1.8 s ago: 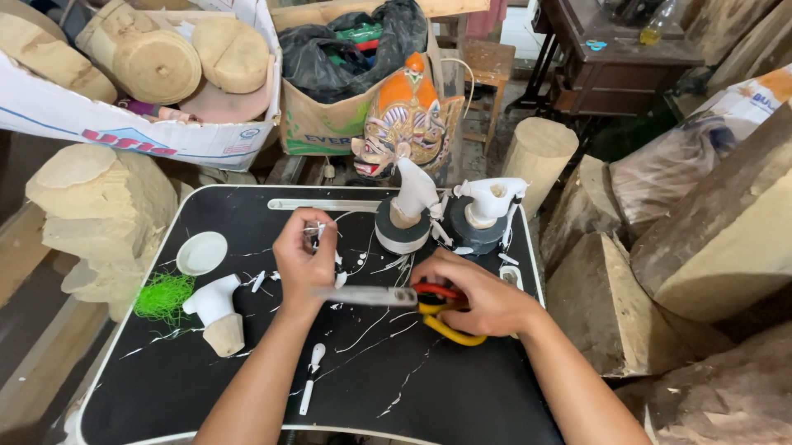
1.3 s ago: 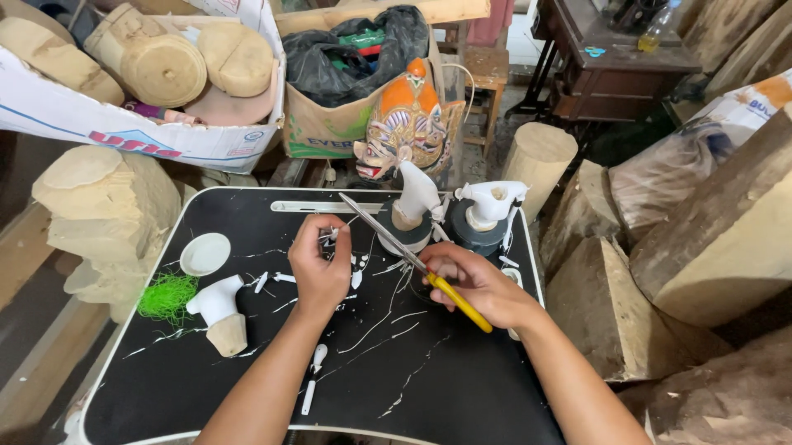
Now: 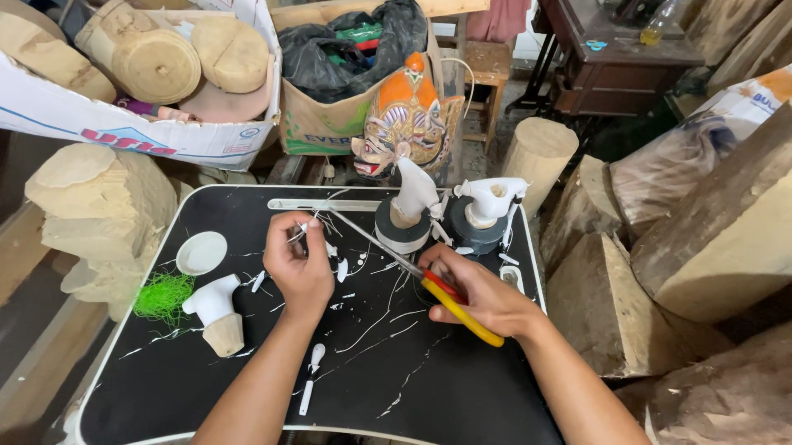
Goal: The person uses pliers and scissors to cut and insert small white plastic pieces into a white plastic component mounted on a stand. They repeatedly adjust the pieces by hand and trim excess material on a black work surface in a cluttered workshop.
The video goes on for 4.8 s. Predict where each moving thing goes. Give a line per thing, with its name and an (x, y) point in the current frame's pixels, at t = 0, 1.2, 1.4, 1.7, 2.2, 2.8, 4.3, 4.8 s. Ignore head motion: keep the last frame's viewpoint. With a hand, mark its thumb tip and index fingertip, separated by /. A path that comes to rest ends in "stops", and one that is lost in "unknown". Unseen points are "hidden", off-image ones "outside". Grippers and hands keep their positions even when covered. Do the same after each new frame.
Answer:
scissors with red and yellow handles: (416, 272) (413, 274) (414, 274) (428, 260) (422, 266) (421, 265) (419, 274) (420, 273)
small white jointed puppet arm: (304, 232) (323, 238) (323, 236) (337, 234) (357, 243) (359, 230) (350, 212) (361, 219)
left hand: (310, 220)/(313, 223) (338, 225)/(338, 229) (336, 223)/(337, 227) (352, 230)/(346, 221) (343, 240)/(355, 211) (360, 229)/(350, 227) (345, 218)/(331, 218) (350, 225)/(345, 228)
right hand: (425, 314)/(421, 275) (414, 305)/(423, 281) (414, 304)/(423, 279) (428, 282)/(428, 266) (421, 293)/(425, 270) (420, 293)/(423, 269) (420, 303)/(429, 279) (420, 299)/(430, 279)

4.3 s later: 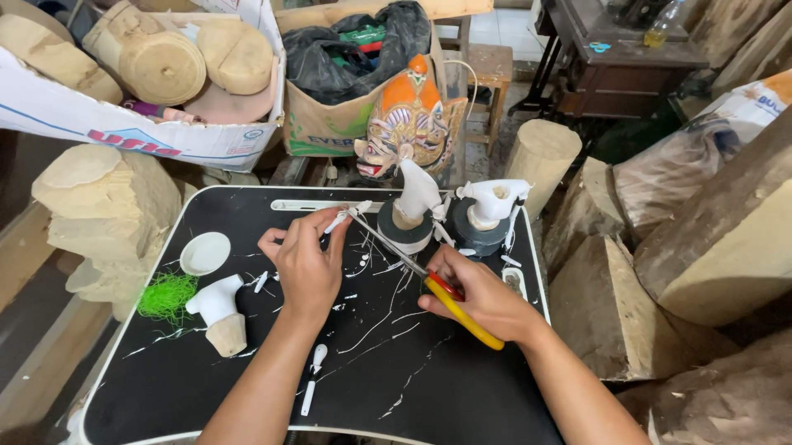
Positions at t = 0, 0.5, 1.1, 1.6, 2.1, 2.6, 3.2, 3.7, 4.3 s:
scissors with red and yellow handles: (422, 273) (422, 272) (423, 271) (424, 272) (430, 264) (408, 306) (408, 330) (404, 337) (404, 337)
small white jointed puppet arm: (353, 211) (364, 219) (367, 222) (367, 221) (361, 219) (354, 213) (384, 241) (382, 248) (400, 258)
left hand: (348, 217)/(334, 218) (353, 225)/(348, 227) (357, 226)/(352, 227) (358, 226)/(353, 225) (354, 224)/(343, 219) (351, 222)/(331, 207) (383, 246)/(377, 233) (382, 246)/(382, 234) (393, 257)/(399, 246)
right hand: (423, 302)/(431, 278) (422, 299)/(432, 278) (421, 296)/(431, 280) (419, 294)/(432, 282) (424, 286)/(433, 266) (419, 342)/(411, 295) (438, 342)/(412, 316) (432, 344)/(411, 321) (413, 270)/(412, 257)

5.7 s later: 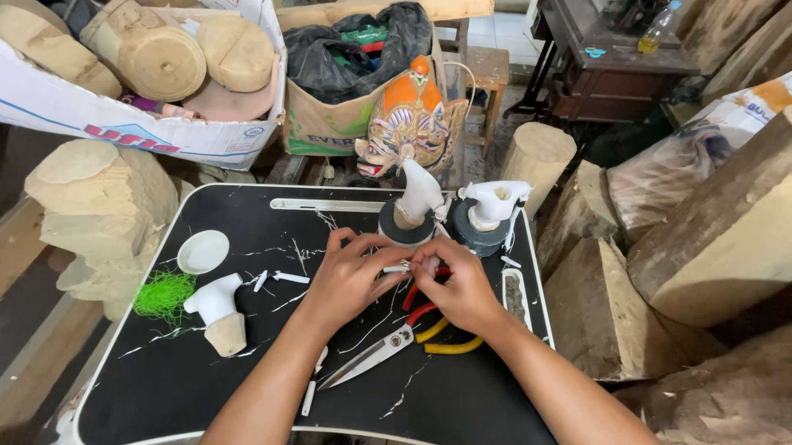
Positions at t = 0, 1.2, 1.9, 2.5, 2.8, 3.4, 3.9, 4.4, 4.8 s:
left hand: (406, 267)/(411, 249) (397, 279)/(402, 272) (397, 271)/(399, 273) (397, 272)/(396, 274) (392, 268)/(403, 265) (403, 274)/(402, 263) (400, 268)/(393, 251) (393, 257)/(385, 263) (396, 256)/(387, 269)
right hand: (410, 267)/(412, 265) (409, 276)/(411, 275) stops

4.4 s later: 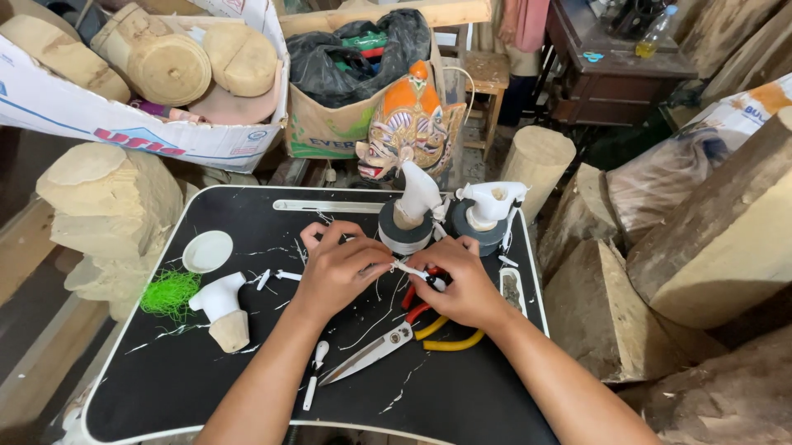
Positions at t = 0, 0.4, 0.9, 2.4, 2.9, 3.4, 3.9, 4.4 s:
small white jointed puppet arm: (413, 271) (415, 270) (418, 275) (435, 258) (433, 255) (433, 249) (428, 243) (427, 243)
white puppet torso on round dark stand: (412, 206) (412, 206) (412, 206) (412, 206) (411, 207) (401, 207) stops
left hand: (393, 256)/(385, 261) (395, 254)/(387, 267) (401, 268)/(395, 271) (382, 257)/(390, 216) (393, 264)/(401, 239) (386, 261)/(382, 234) (376, 257)/(376, 225) (348, 247)/(354, 240)
right hand: (411, 276)/(410, 267) (411, 277)/(409, 265) (407, 277)/(410, 268) (435, 249)/(435, 242) (428, 253)/(432, 245) stops

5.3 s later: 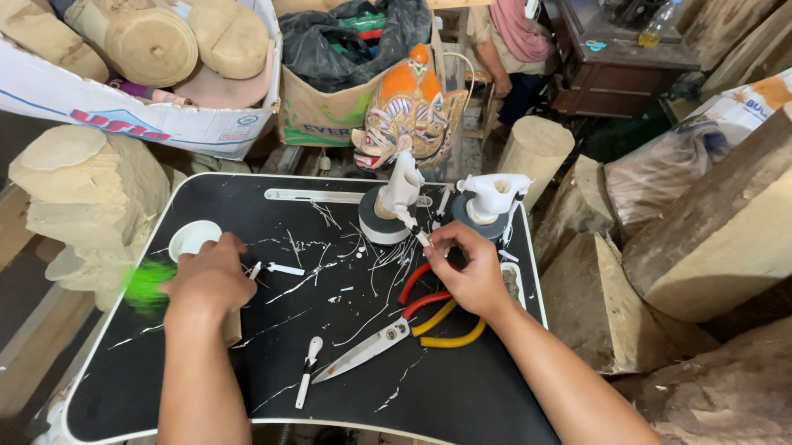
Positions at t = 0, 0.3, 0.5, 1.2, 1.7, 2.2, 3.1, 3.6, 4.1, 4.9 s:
small white jointed puppet arm: (421, 236) (421, 236) (421, 236) (414, 244) (410, 248) (406, 253) (404, 269) (406, 282) stops
white puppet torso with bare wooden base: (228, 309) (225, 312) (238, 303) (343, 273) (356, 280) (359, 278) (353, 279) stops
tangle of bright green string: (148, 284) (133, 288) stops
left hand: (245, 290)/(241, 254) (239, 290)/(233, 263) (246, 280)/(256, 254) (352, 257)/(351, 237) (366, 253)/(373, 243) (368, 251)/(372, 232) (369, 245)/(375, 236) (364, 244)/(372, 238) stops
right hand: (425, 249)/(429, 243) (426, 248)/(429, 244) (424, 249)/(428, 244) (419, 255)/(423, 251) (416, 258)/(421, 254) (414, 262)/(418, 256) (419, 263)/(415, 255) (439, 260)/(425, 261) (428, 259)/(415, 258) (423, 255)/(413, 252)

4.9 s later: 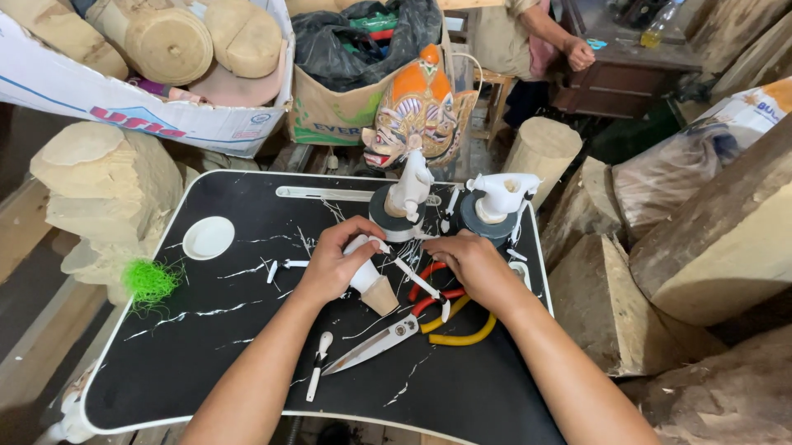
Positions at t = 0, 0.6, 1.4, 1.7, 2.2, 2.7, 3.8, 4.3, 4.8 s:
small white jointed puppet arm: (417, 279) (417, 279) (416, 281) (415, 284) (415, 285) (407, 297) (399, 309) stops
left hand: (376, 242)/(384, 235) (376, 241)/(385, 235) (377, 241)/(386, 237) (378, 242)/(386, 239) (381, 246)/(390, 239) (385, 249)/(396, 248) (392, 265)/(391, 260) stops
right hand: (435, 254)/(425, 251) (433, 254)/(426, 247) (451, 235)/(436, 225) (447, 231)/(438, 225) (433, 237)/(432, 233) (418, 249)/(415, 247) (423, 241)/(420, 239) (440, 228)/(437, 225) (448, 229)/(449, 227)

